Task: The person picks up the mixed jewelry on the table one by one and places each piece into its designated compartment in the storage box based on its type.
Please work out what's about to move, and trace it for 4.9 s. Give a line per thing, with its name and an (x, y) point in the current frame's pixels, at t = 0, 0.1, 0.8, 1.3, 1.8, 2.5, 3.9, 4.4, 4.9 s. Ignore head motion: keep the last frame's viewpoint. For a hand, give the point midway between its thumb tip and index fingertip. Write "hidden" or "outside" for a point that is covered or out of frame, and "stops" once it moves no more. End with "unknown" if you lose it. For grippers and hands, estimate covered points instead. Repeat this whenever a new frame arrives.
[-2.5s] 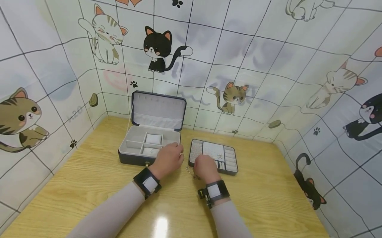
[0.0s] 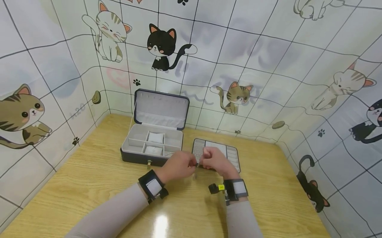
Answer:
left hand: (197, 167) (198, 168) (200, 169) (197, 164) (194, 157) (191, 156) (196, 160) (195, 159) (192, 157)
right hand: (209, 160) (209, 159) (210, 160) (208, 160) (195, 162) (199, 158) (198, 157) stops

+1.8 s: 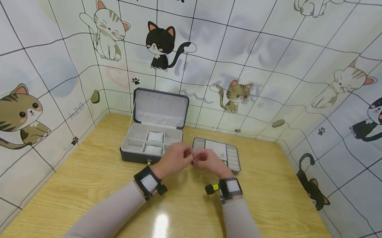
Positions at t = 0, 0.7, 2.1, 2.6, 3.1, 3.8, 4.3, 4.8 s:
thin chain necklace: (193, 162) (193, 161) (195, 161) (196, 161) (195, 160) (201, 154) stops
left hand: (194, 156) (191, 155) (196, 159) (194, 158) (192, 156) (173, 127) (172, 122) (171, 121)
right hand: (195, 161) (199, 157) (198, 156) (200, 155) (199, 154) (205, 145) stops

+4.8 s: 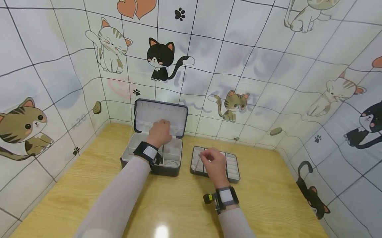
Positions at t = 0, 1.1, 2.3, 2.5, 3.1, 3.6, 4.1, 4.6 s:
thin chain necklace: (198, 162) (196, 160) (177, 123) stops
left hand: (171, 130) (169, 133) (166, 141) (166, 143) (164, 149) (164, 149) (164, 149) (165, 141)
right hand: (203, 155) (201, 150) (183, 111) (181, 110) (180, 109) (180, 109) (179, 109) (181, 117)

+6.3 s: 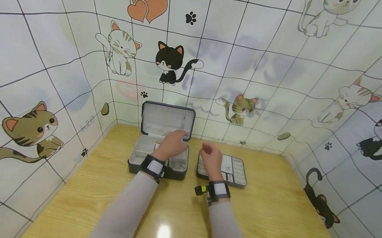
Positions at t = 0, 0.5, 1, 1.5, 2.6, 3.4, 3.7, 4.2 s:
left hand: (190, 140) (206, 147) (219, 160) (217, 162) (209, 168) (208, 168) (208, 168) (209, 161)
right hand: (204, 146) (226, 149) (247, 157) (249, 165) (243, 172) (249, 170) (250, 170) (253, 170)

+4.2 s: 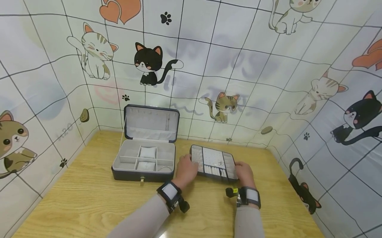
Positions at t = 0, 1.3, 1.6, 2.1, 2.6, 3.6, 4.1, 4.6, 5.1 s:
gray compartmented jewelry tray: (214, 163) (210, 153) (208, 151) (204, 149) (199, 147) (190, 146) (188, 145) (185, 144) (181, 145)
left hand: (195, 160) (187, 147) (185, 145) (181, 141) (176, 140) (165, 139) (163, 139) (160, 139) (156, 138)
right hand: (239, 166) (236, 155) (235, 154) (230, 151) (226, 148) (217, 147) (216, 146) (213, 146) (209, 146)

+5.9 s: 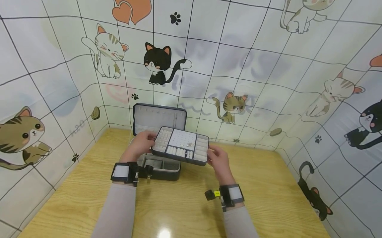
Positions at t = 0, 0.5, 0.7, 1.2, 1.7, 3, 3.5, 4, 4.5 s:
gray compartmented jewelry tray: (181, 145) (180, 147) (180, 147) (178, 146) (173, 147) (164, 149) (159, 150) (156, 151) (155, 152)
left hand: (157, 139) (156, 143) (157, 144) (153, 144) (149, 145) (139, 150) (135, 148) (132, 149) (131, 147)
right hand: (209, 148) (209, 149) (208, 149) (206, 147) (201, 148) (191, 152) (186, 154) (183, 156) (181, 156)

